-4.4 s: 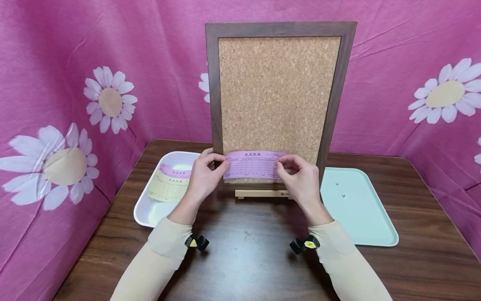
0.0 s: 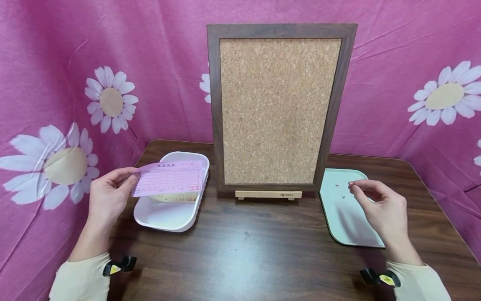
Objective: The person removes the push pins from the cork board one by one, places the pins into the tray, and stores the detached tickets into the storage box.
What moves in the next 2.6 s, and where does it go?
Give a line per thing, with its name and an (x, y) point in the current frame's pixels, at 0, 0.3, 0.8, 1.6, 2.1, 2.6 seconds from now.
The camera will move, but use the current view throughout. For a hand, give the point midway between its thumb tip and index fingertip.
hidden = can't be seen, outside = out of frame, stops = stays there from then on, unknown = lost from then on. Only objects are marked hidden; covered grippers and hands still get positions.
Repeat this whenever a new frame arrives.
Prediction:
pink paper ticket: (168, 179) (164, 183) (162, 190) (168, 197) stops
small metal push pin: (350, 184) (353, 188) (355, 195) (349, 202) (346, 205) (346, 206)
left hand: (139, 173) (133, 177) (137, 181) (148, 186) (152, 188) (147, 184)
right hand: (361, 187) (364, 191) (365, 196) (359, 205) stops

